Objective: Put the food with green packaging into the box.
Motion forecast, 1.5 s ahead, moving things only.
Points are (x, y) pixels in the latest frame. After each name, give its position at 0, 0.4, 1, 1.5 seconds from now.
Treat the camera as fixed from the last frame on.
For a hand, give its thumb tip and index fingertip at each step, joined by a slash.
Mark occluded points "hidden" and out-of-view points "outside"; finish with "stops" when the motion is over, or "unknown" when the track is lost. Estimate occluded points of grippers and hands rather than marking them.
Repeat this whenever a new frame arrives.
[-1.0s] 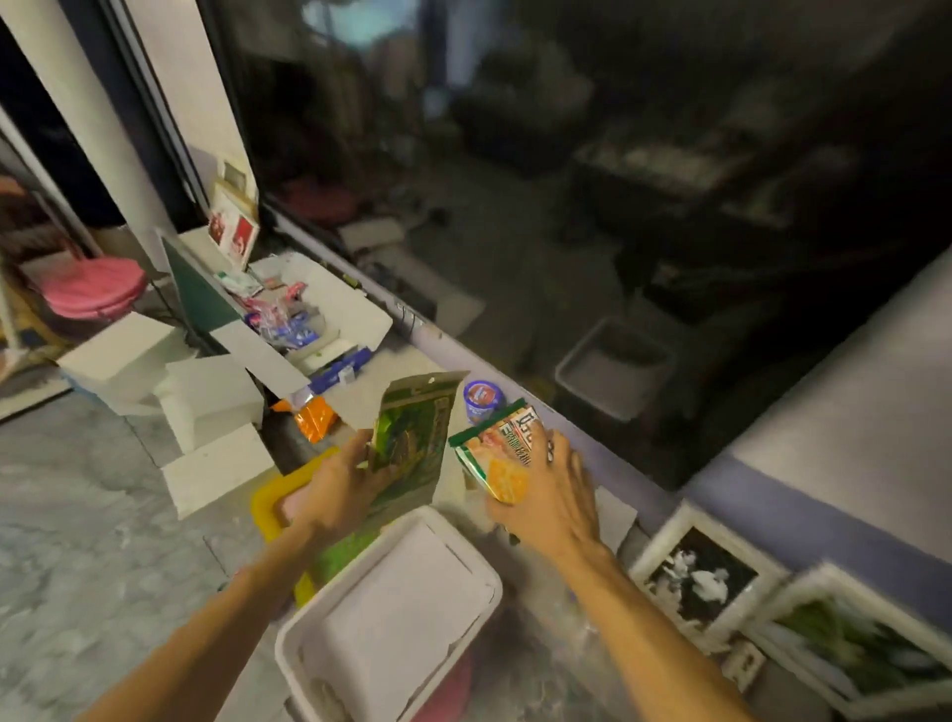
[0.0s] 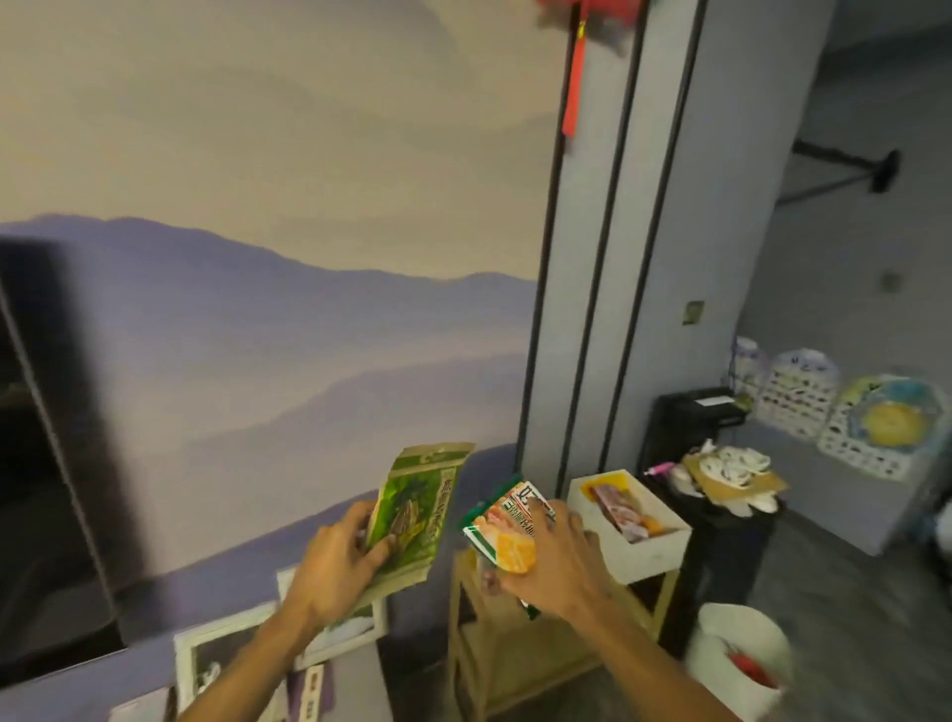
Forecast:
tall green snack bag: (414, 514) (583, 490) (625, 435) (621, 484)
green and orange Pretz snack pack: (509, 527) (668, 506) (677, 442) (659, 457)
left hand: (395, 534)/(390, 507) (573, 509)/(568, 483) (623, 443)/(617, 432) (616, 481)/(606, 478)
right hand: (489, 564)/(530, 491) (654, 535)/(687, 487) (666, 456)/(687, 433) (654, 465)/(663, 456)

